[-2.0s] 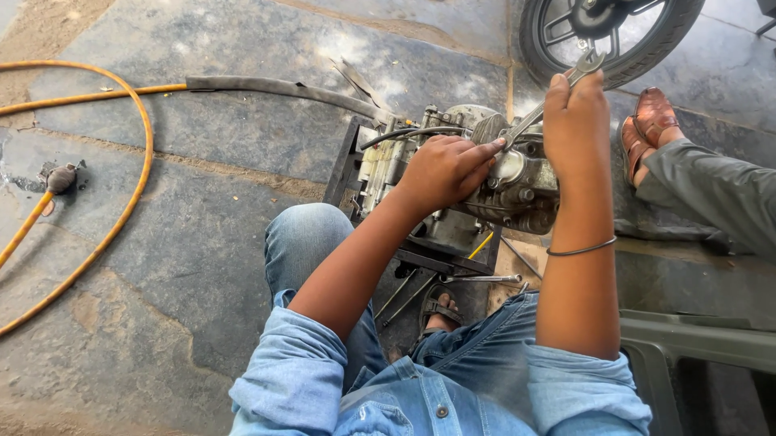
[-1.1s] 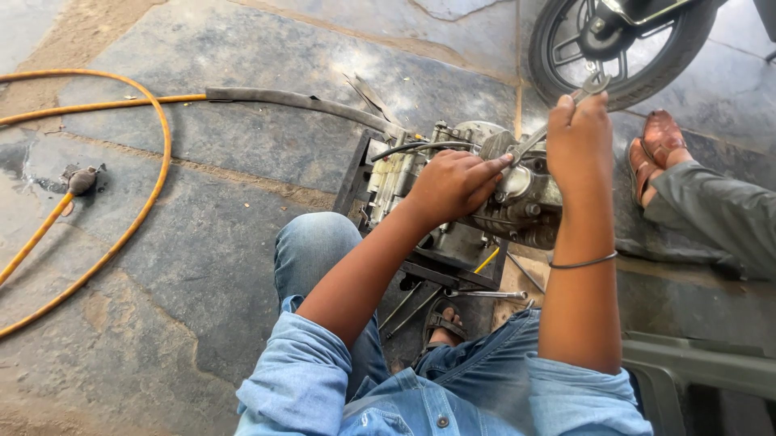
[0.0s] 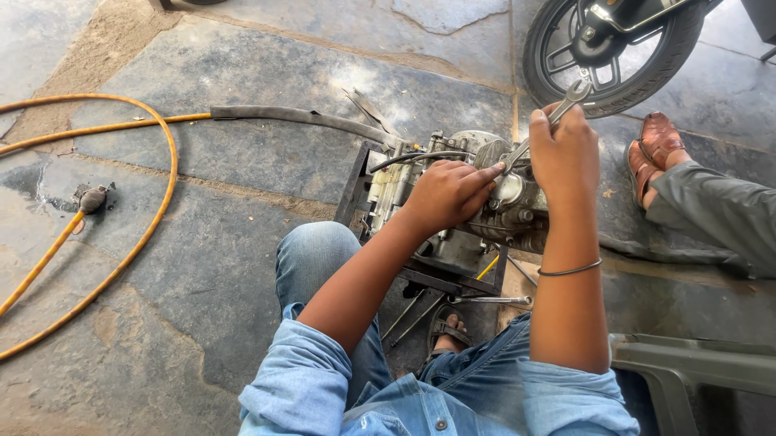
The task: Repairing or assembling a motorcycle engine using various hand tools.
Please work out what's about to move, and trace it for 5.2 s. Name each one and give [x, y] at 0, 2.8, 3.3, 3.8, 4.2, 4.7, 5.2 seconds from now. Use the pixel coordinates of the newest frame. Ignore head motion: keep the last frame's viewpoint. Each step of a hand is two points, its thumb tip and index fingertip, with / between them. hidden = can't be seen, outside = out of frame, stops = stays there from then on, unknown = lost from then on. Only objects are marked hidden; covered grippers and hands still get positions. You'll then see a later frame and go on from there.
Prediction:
right hand: [540, 112]/[546, 118] [525, 393]/[532, 397] [685, 349]/[690, 349] [427, 334]/[426, 325] [401, 342]/[399, 334] [377, 348]/[375, 340] [407, 328]/[413, 322]

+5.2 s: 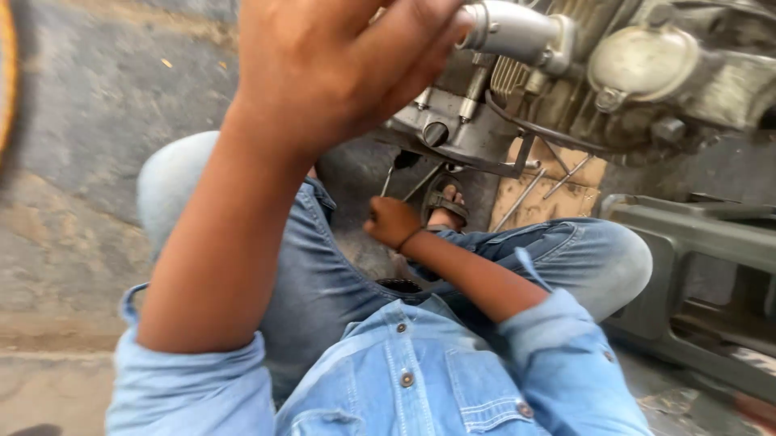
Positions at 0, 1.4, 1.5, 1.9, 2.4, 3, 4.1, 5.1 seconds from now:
long T-handle socket wrench: [387, 184] outside outside outside [744, 125] outside hidden hidden
left hand: [417, 44]/[439, 12] outside outside outside outside outside [354, 16]/[339, 12] outside

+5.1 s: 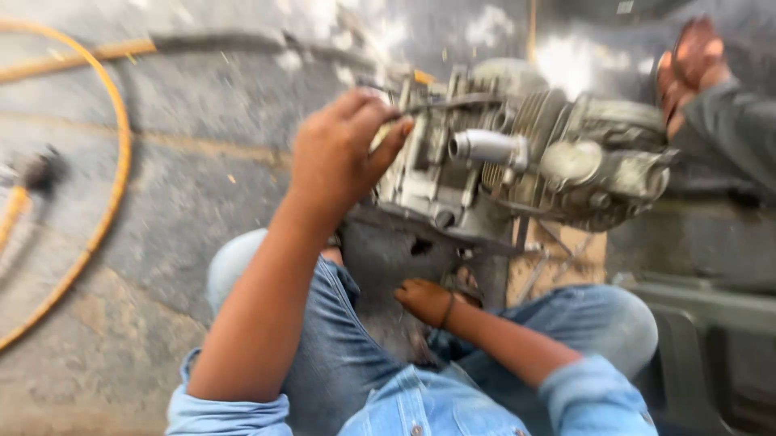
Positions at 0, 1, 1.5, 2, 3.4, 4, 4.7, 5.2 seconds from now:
long T-handle socket wrench: hidden [474, 329] outside outside hidden hidden hidden hidden
cylinder head bolt: hidden hidden [668, 258] [668, 258] [668, 258] [656, 262] [628, 254] [635, 263]
left hand: [408, 123]/[392, 115] [421, 131]/[408, 127] [422, 135]/[410, 130] [421, 136]/[409, 130] [436, 144]/[425, 138] [603, 276]/[600, 228] [585, 260]/[579, 223] [600, 262]/[581, 234]
right hand: [404, 304]/[403, 301] [530, 335]/[533, 320] outside outside [483, 329]/[489, 306] [633, 248]/[654, 250] [605, 259]/[639, 231] [616, 274]/[640, 245]

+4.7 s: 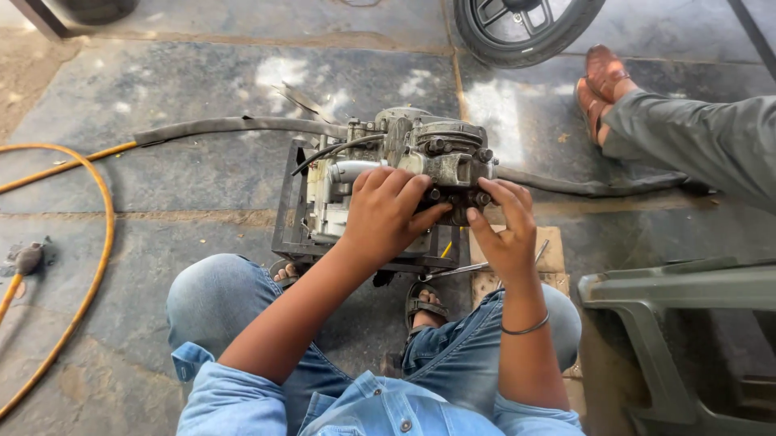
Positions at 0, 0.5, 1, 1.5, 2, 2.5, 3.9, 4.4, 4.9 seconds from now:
right hand: [472, 208]/[484, 180] [477, 216]/[492, 192] [471, 204]/[491, 192] [475, 204]/[491, 195] [473, 193]/[482, 185] [467, 206]/[488, 198] [471, 198]/[483, 187] [468, 202]/[482, 194] [468, 198]/[490, 193]

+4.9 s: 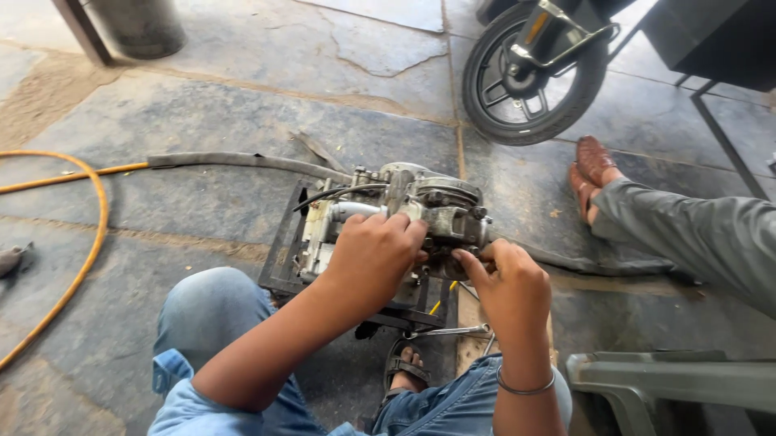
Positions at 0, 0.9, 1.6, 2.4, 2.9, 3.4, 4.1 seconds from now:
left hand: [425, 256]/[416, 238] [428, 256]/[420, 243] [427, 260]/[423, 256] [427, 261]/[424, 255] [429, 263]/[426, 254] [427, 258]/[434, 247] [431, 263]/[438, 246]
right hand: [460, 254]/[482, 251] [470, 267]/[482, 249] [465, 266]/[482, 256] [466, 273]/[483, 261] [463, 266]/[485, 259] [476, 263]/[489, 254] [464, 254]/[485, 257]

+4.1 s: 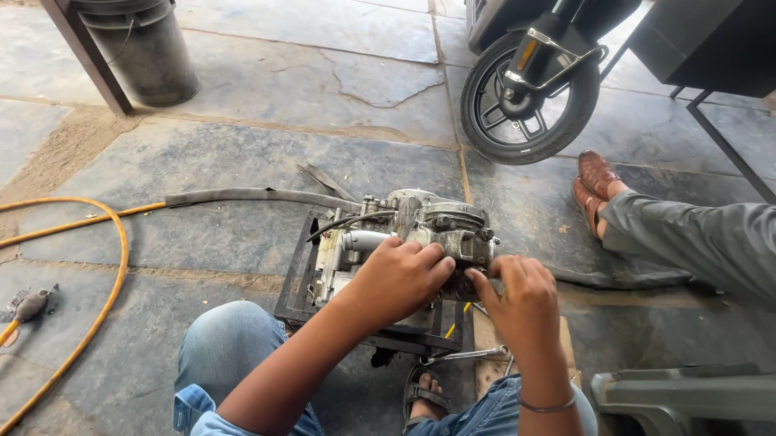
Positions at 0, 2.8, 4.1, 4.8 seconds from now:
open-end steel spanner: hidden hidden [522, 309] outside
left hand: [440, 281]/[446, 264] [482, 288]/[509, 274] [467, 331]/[484, 308] [445, 325]/[468, 295]
right hand: [473, 271]/[494, 273] [540, 435]/outside [524, 317]/[518, 307] [486, 417]/[481, 402]

